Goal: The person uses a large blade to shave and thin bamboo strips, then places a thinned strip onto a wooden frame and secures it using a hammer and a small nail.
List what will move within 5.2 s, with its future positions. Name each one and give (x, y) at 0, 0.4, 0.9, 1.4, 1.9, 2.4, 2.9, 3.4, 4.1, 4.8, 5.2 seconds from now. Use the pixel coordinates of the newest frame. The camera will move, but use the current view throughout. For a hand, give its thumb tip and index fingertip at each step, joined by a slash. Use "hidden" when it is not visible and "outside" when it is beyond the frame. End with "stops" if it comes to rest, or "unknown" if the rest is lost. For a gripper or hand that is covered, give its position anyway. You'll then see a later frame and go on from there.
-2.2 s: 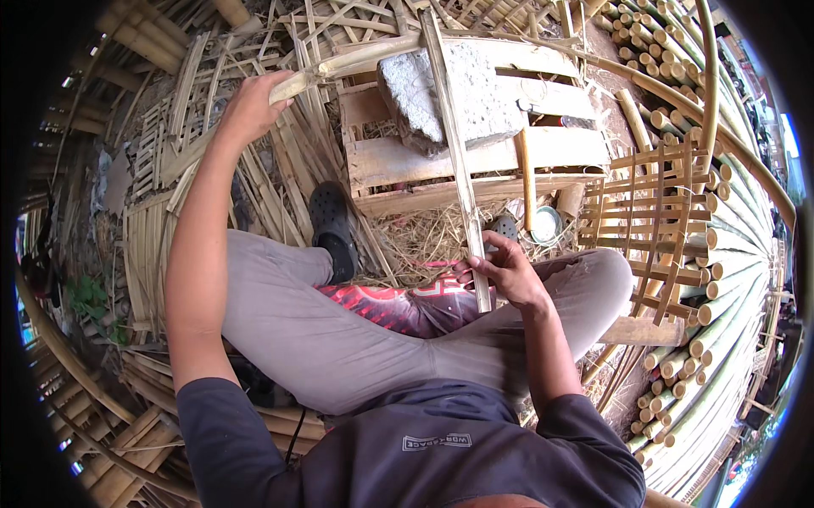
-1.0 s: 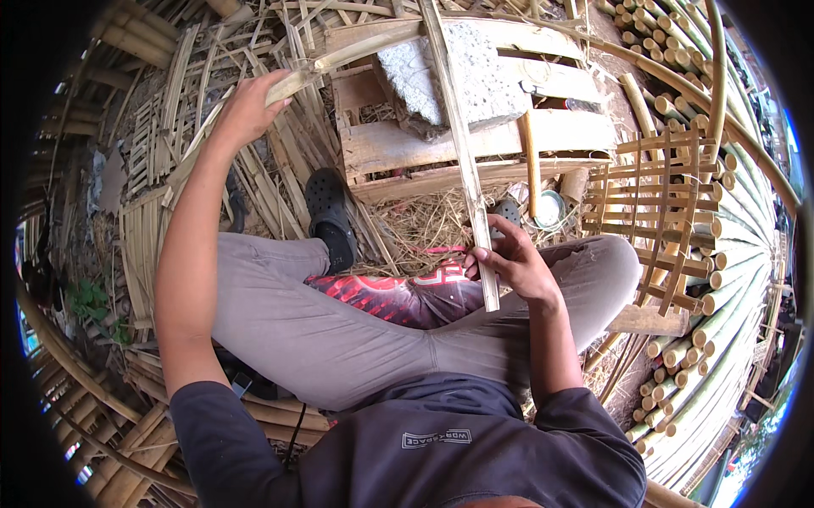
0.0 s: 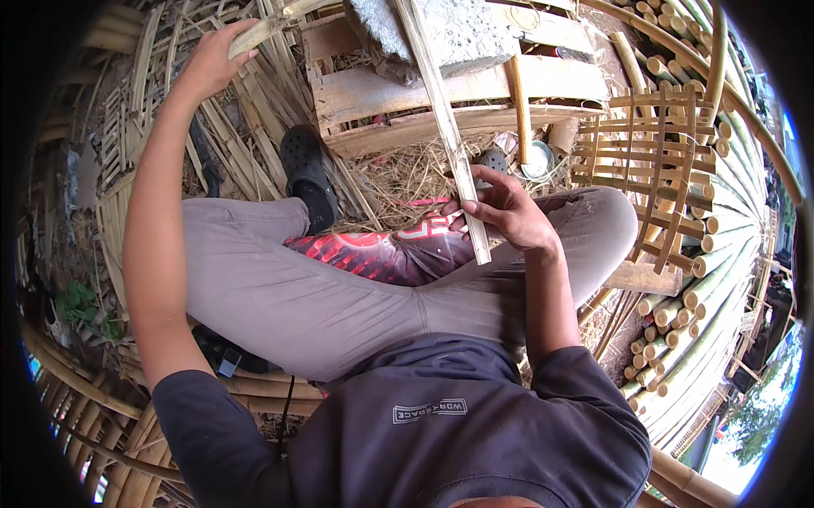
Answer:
long bamboo strip with a node: (280, 18) (281, 18) (290, 25) (293, 25) (301, 23) (314, 17) (320, 14) (312, 14) (307, 19) (307, 15) (311, 12)
straight flat bamboo strip: (443, 108) (442, 108) (427, 73) (443, 86) (491, 102) (481, 110) (480, 110) (477, 110) (481, 110) (479, 104) (477, 104)
left hand: (249, 49)/(253, 19) (248, 50)/(253, 21) (265, 52)/(270, 20) (269, 50)/(273, 18) (276, 47)/(285, 15) (286, 41)/(298, 8) (286, 42)/(301, 9) (329, 6)/outside outside/(319, 15) (348, 9)/outside (348, 8)/outside
right hand: (465, 201)/(453, 174) (465, 207)/(456, 172) (443, 123)/(473, 65) (448, 118)/(448, 53) (502, 135)/(488, 72) (488, 155)/(486, 90) (486, 162)/(484, 91) (485, 161)/(486, 94) (486, 161)/(488, 94) (484, 155)/(487, 87) (484, 150)/(483, 87)

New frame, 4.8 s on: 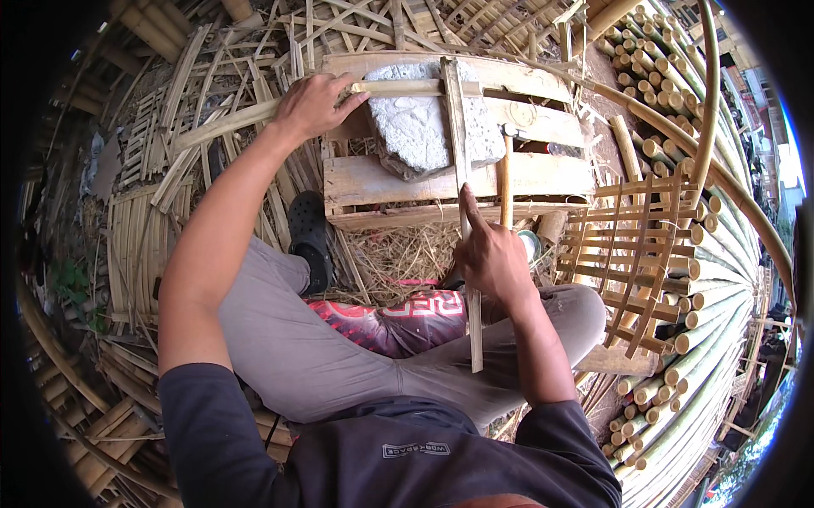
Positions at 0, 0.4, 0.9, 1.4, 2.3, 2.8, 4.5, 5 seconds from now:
straight flat bamboo strip: (466, 203) (464, 203) (466, 201) (465, 200) (465, 203) (464, 203) (462, 222) (456, 210)
left hand: (366, 96)/(356, 78) (366, 95)/(354, 77) (366, 95)/(350, 82) (367, 95)/(351, 82) (368, 95)/(352, 82) (371, 94)/(357, 71) (465, 123)/(456, 68) (456, 123)/(457, 69)
right hand: (465, 250)/(475, 188) (466, 246)/(472, 187) (465, 242)/(471, 183) (465, 242)/(471, 183) (463, 248)/(472, 186) (462, 248)/(472, 187) (489, 209)/(510, 175) (478, 229)/(498, 191)

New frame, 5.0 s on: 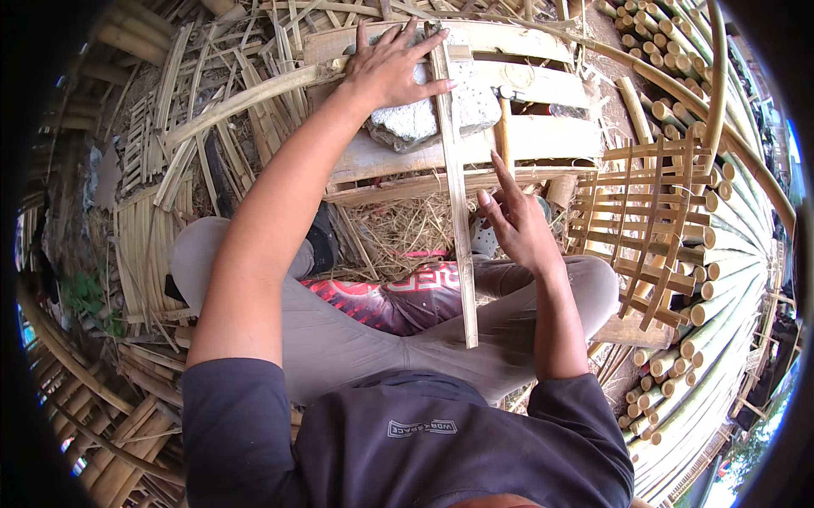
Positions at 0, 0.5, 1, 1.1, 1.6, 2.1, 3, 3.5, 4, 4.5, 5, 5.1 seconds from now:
right hand: (477, 197)/(497, 156) (452, 226)/(469, 161) (460, 225)/(470, 161) (460, 226)/(470, 161) (460, 227)/(471, 161) (461, 228)/(472, 161) (529, 177)/(543, 148) (588, 100)/(591, 93) (577, 108)/(574, 100) (576, 102)/(562, 96) (565, 106)/(559, 108) (567, 108)/(560, 111)

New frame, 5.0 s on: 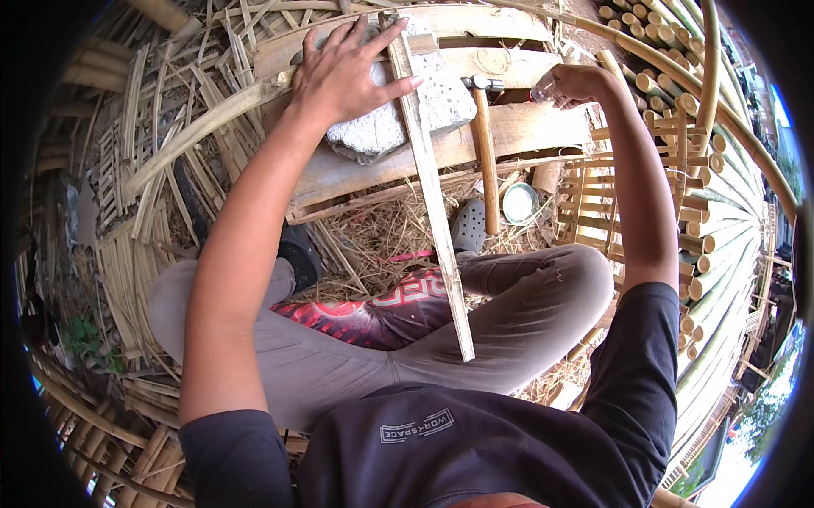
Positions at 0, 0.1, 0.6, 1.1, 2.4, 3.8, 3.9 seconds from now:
small nail: hidden hidden hidden hidden hidden (484, 139) (464, 180)
right hand: (546, 89)/(540, 91) (549, 91)/(541, 93) (550, 88)/(548, 91) (562, 77)/(571, 80) (528, 136)/(520, 126) (498, 136)/(488, 139) (473, 181)/(463, 184)

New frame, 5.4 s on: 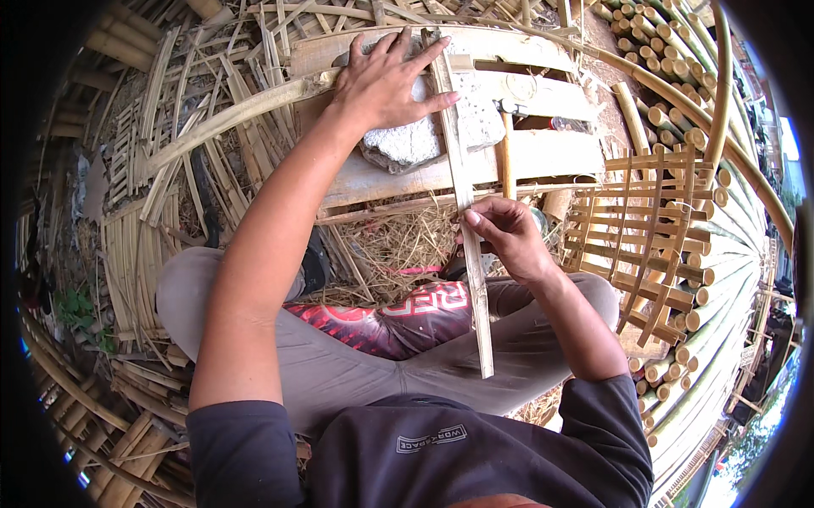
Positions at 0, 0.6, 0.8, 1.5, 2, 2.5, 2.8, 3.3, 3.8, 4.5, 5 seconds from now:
right hand: (468, 214)/(462, 220) (469, 217)/(462, 222) (469, 219)/(461, 221) (470, 217)/(464, 220) (471, 216)/(463, 216) (470, 215)/(461, 217) (469, 215)/(461, 218) (468, 214)/(461, 219) (468, 214)/(461, 219) (464, 213)/(456, 217) (483, 206)/(475, 208)

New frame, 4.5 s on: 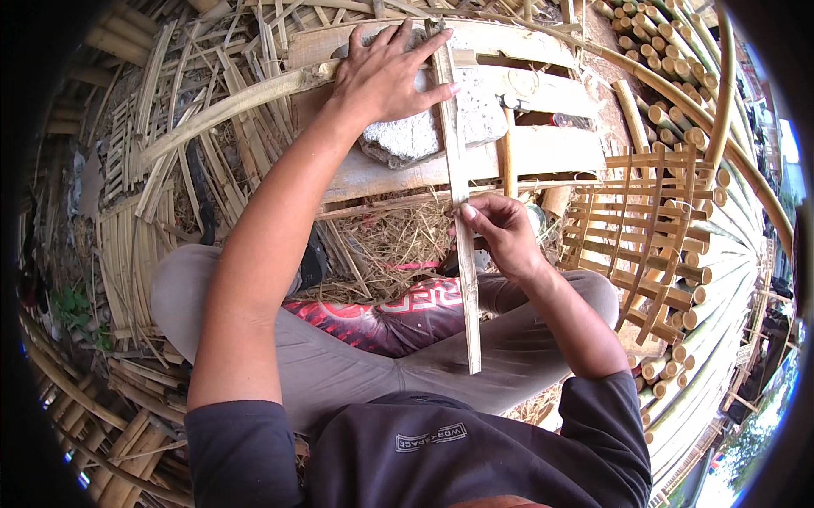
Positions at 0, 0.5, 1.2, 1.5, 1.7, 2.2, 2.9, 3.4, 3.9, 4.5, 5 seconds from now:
small nail: hidden (480, 196) (504, 96) (461, 41) (448, 40) stops
right hand: (464, 209)/(456, 213) (484, 202)/(476, 204) (505, 105)/(503, 91) (467, 44)/(471, 37) (456, 44)/(457, 41) (454, 46)/(453, 43) (451, 43)/(452, 41) (450, 45)/(454, 43) (450, 45)/(452, 44) (448, 48)/(452, 42) (451, 50)/(461, 44)

